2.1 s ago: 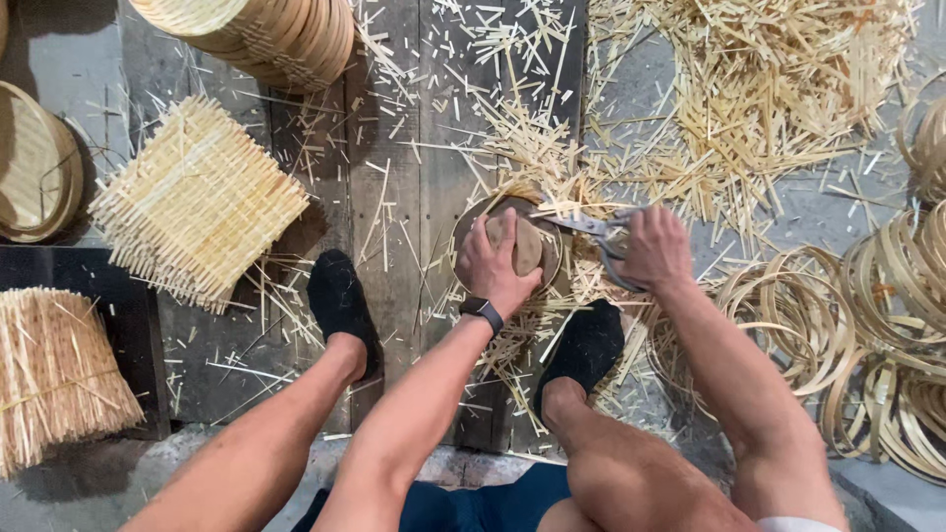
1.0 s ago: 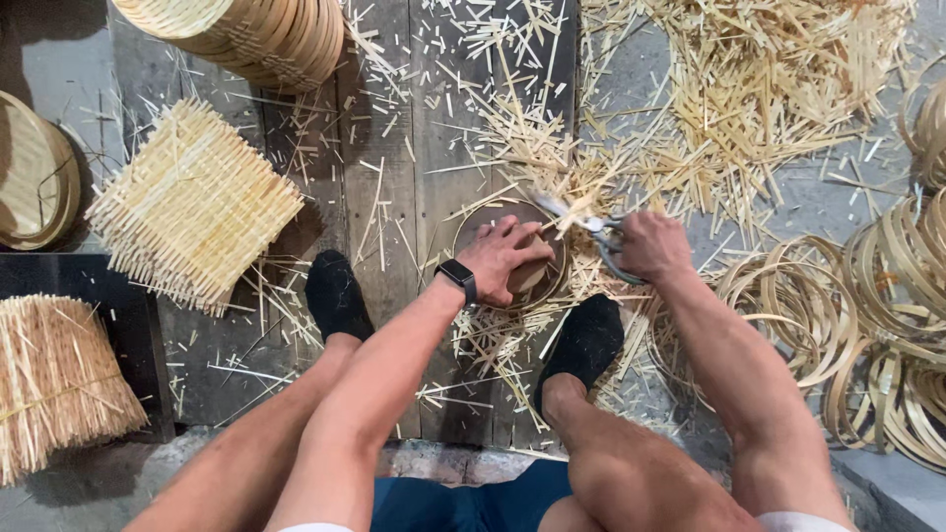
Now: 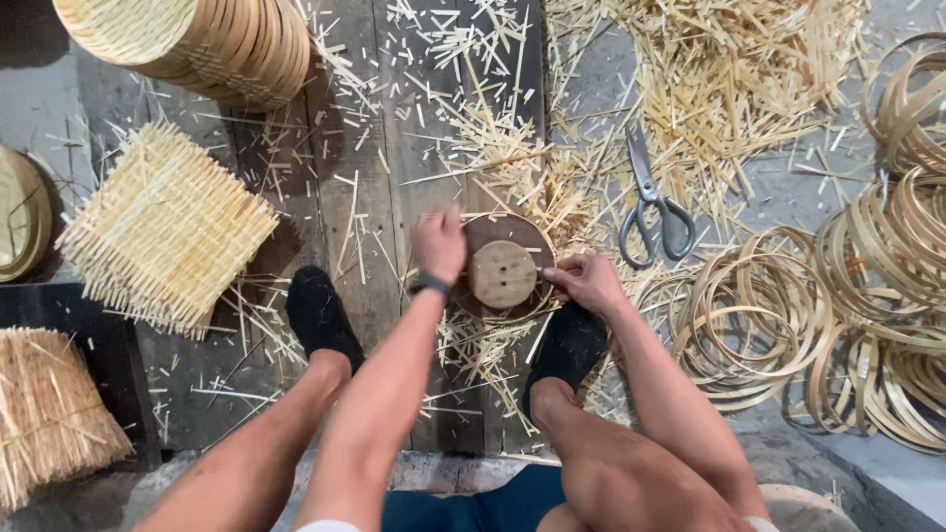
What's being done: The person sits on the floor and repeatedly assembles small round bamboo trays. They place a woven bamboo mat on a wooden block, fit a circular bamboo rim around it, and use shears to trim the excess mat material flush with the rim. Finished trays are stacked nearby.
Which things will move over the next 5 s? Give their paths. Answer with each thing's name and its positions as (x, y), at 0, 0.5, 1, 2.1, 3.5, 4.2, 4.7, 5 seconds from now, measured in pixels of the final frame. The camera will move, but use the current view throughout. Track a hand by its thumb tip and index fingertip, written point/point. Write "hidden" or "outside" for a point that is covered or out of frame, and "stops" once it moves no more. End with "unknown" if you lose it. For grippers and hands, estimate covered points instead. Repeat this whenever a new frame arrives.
round wooden block with knob: (503, 269) (501, 269) (494, 259) (616, 262) (573, 251) (513, 229) (474, 246) hidden
round woven bamboo tray: (503, 266) (500, 275) (491, 263) (458, 226) outside (80, 20) stops
woven bamboo mat: (168, 226) (168, 226) (168, 226) (168, 226) (168, 226) (159, 233) (124, 223) (421, 244)
left hand: (460, 211)/(457, 217) (451, 255)/(449, 250) (459, 280)/(462, 273) (482, 285)/(492, 260) (175, 62)/(184, 55) (255, 235)/(184, 190) (174, 231)/(169, 239) (431, 299)/(437, 296)
right hand: (548, 271)/(556, 273) (553, 273)/(550, 276) (530, 284)/(533, 285) (636, 273)/(631, 255) (594, 268)/(593, 228) (547, 243)/(537, 236) (542, 274)/(533, 271) (573, 244)/(547, 249)

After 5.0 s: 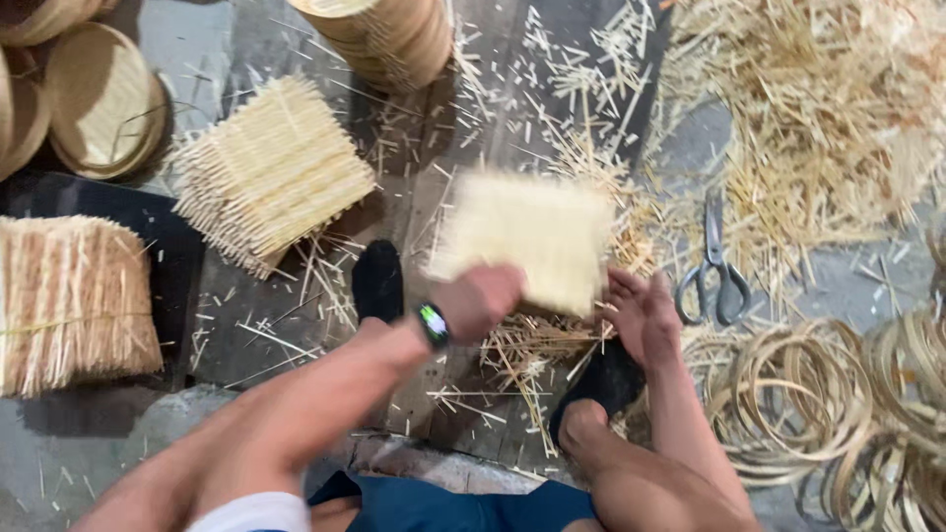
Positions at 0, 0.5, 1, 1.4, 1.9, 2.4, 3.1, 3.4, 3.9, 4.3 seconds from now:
woven bamboo mat: (525, 239) (548, 267) stops
circular bamboo rim: hidden hidden hidden (794, 427) (806, 266) (635, 436) (609, 270) (585, 304) (554, 258) (552, 259)
left hand: (509, 293)/(516, 292) (496, 259)/(490, 253) (477, 247)/(457, 227) (458, 213)/(440, 198) (661, 328)/(674, 298) (589, 256)/(614, 318) (499, 195)/(521, 210) (546, 210)/(521, 236) (499, 232)/(497, 228) (498, 244)/(493, 237)
right hand: (641, 283)/(612, 282) (601, 288)/(607, 283) (823, 367)/(854, 369) (772, 421)/(781, 423) (780, 353)/(781, 347) (623, 327)/(636, 315) (755, 249)/(703, 265) (684, 249)/(683, 297) (616, 264)/(624, 259) (608, 265)/(618, 259)

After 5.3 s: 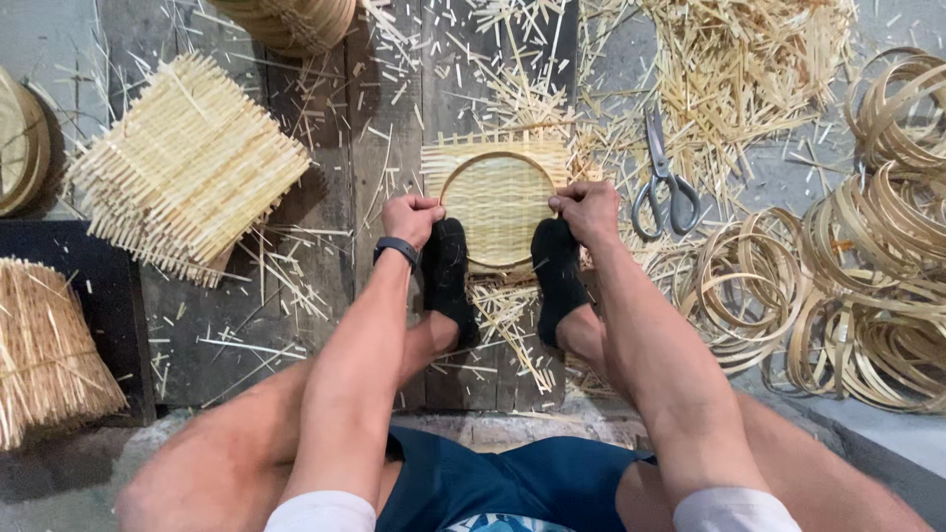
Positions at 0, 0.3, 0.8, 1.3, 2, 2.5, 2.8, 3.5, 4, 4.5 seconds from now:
metal shears: (661, 173) (661, 173) (661, 173) (661, 173) (661, 173) (642, 187) (602, 211) (566, 195) (572, 207) (583, 209)
round wooden block with knob: hidden hidden hidden hidden (496, 201) (493, 208) (503, 213) (516, 213) (514, 221) (511, 219)
woven bamboo mat: (497, 204) (493, 204) (514, 170) (500, 178) (508, 202) (512, 200) (517, 204) (527, 205) (525, 213) (521, 211)
circular bamboo rim: (498, 210) (495, 211) (512, 185) (501, 195) (497, 204) (493, 211) (504, 214) (516, 213) (514, 221) (511, 219)
left hand: (441, 213)/(435, 205) (448, 190)/(445, 184) (495, 124)/(497, 125) (490, 131)/(487, 145) (486, 242)/(499, 237) (525, 224)/(504, 169) (524, 252)/(537, 187) (533, 243)/(516, 171) (541, 245)/(521, 180) (531, 258)/(535, 190)
right hand: (553, 204)/(560, 196) (524, 214)/(542, 170) (472, 243)/(470, 188) (515, 132)/(514, 137) (687, 210)/(693, 212) (632, 231)/(643, 222) (600, 235)/(622, 223) (586, 215)/(614, 203) (589, 219)/(609, 209) (589, 227)/(615, 213)

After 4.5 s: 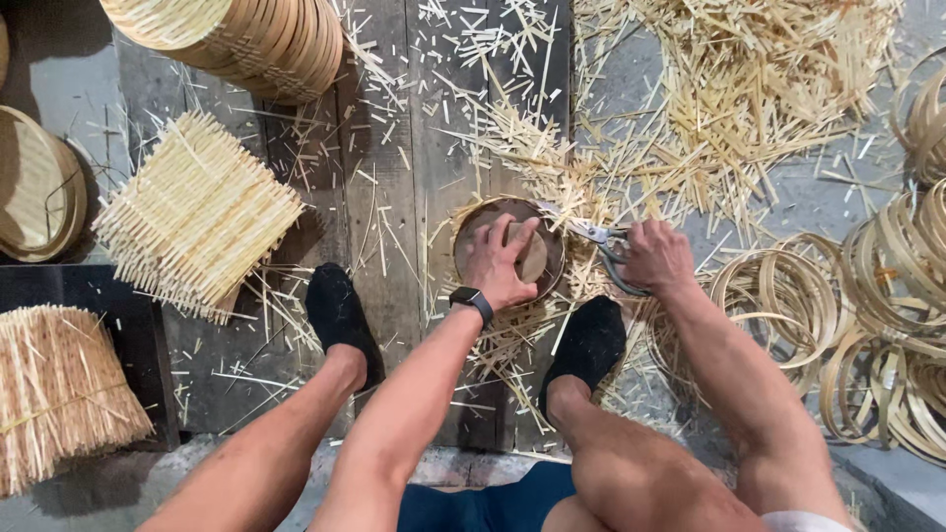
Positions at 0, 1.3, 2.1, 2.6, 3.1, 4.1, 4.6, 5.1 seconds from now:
metal shears: (596, 233) (587, 227) (598, 227) (589, 223) (631, 189) (681, 176) stops
round wooden block with knob: (508, 251) (506, 254) (509, 253) (510, 256) (510, 251) (524, 263) (520, 261) (518, 243)
circular bamboo rim: (508, 251) (506, 254) (509, 253) (510, 256) (510, 251) (526, 260) (522, 260) (519, 243)
left hand: (531, 290)/(533, 221) (532, 291)/(530, 225) (522, 295)/(539, 234) (500, 303)/(546, 254) (517, 294)/(548, 242) (485, 200)/(477, 193) (477, 242)/(464, 237) (490, 274)/(496, 275)
right hand: (601, 254)/(633, 237) (610, 244)/(632, 223) (610, 245)/(641, 230) (606, 241)/(632, 215) (638, 218)/(663, 219) (574, 247)/(590, 241) (576, 256)/(577, 260) (558, 274)/(562, 276)

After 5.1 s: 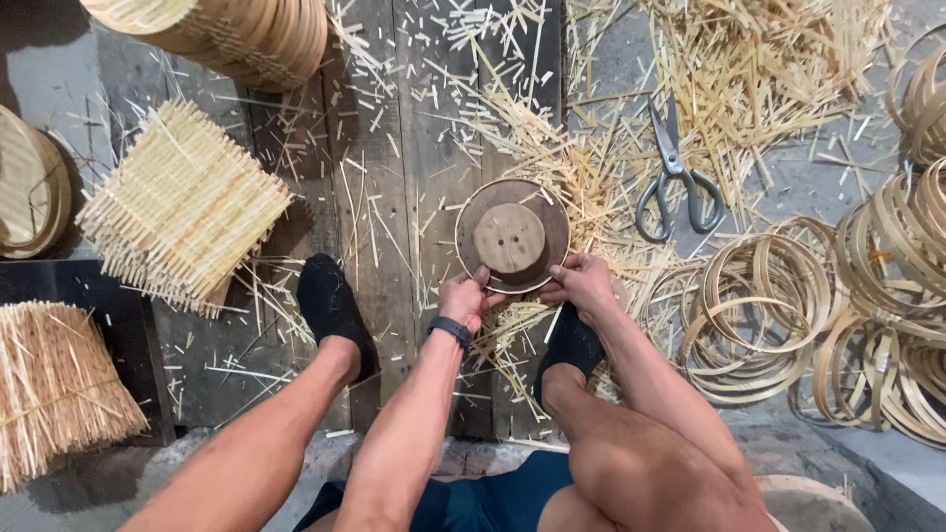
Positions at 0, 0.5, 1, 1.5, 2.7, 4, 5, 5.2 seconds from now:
round wooden block with knob: (511, 236) (525, 260) (551, 253) (613, 247) (616, 234) (518, 227) hidden hidden
woven bamboo mat: hidden (530, 238) (468, 246) (464, 225) outside outside outside outside
circular bamboo rim: (511, 236) (527, 245) (468, 246) (464, 225) outside outside outside outside
woven bamboo mat: (183, 204) (183, 204) (183, 204) (183, 204) (183, 204) (162, 191) (498, 228) (495, 232)
left hand: (483, 268)/(490, 269) (498, 244)/(498, 228) (410, 213)/(433, 223) (403, 223)/(412, 217) (186, 20)/(202, 21) (208, 201)/(208, 211) outside outside
right hand: (551, 266)/(556, 269) (507, 305)/(547, 240) (556, 299)/(578, 228) (624, 289)/(649, 225) (624, 267)/(649, 214) (572, 254)/(562, 242) (586, 241)/(588, 235) (588, 243)/(588, 237)

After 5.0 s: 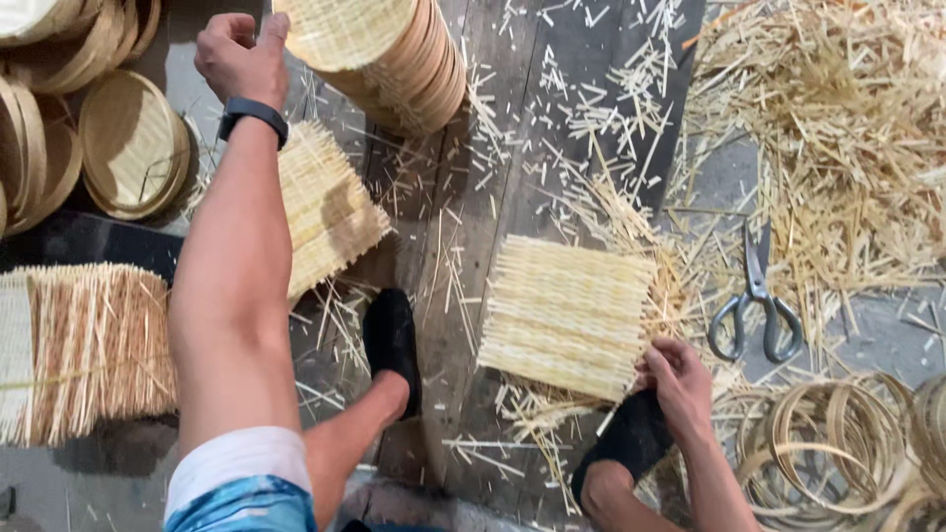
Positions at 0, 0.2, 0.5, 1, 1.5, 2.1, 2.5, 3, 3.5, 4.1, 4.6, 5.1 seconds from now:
woven bamboo mat: (343, 21) (338, 17) (340, 13) (341, 7) (336, 4) (408, 57) stops
circular bamboo rim: (343, 21) (338, 17) (340, 13) (341, 7) (336, 4) (408, 57) stops
woven bamboo mat: (568, 316) (563, 319) (561, 315) (560, 315) (561, 313) (570, 310) (575, 311) (586, 310) (587, 313) (583, 302) stops
circular bamboo rim: hidden hidden hidden hidden hidden hidden hidden hidden hidden hidden (810, 467) (797, 490)
left hand: (280, 16)/(250, 25) (287, 23)/(269, 36) (276, 13)/(269, 17) (280, 18)/(278, 18) (275, 7)/(270, 35) (499, 284)/(471, 262) (510, 304)/(506, 298) (515, 300)/(492, 288) (556, 364)/(554, 360) (552, 357)/(551, 351) (608, 407)/(607, 403) (780, 466)/(788, 442)
right hand: (652, 352)/(653, 345) (653, 353)/(652, 346) (648, 354)/(646, 347) (644, 356)/(640, 349) (642, 355)/(638, 351) (629, 327)/(643, 321) (632, 334)/(645, 334) (633, 332)/(653, 332) (633, 332)/(652, 332) (697, 348)/(719, 340) (784, 441)/(805, 443) (880, 451)/(881, 444)

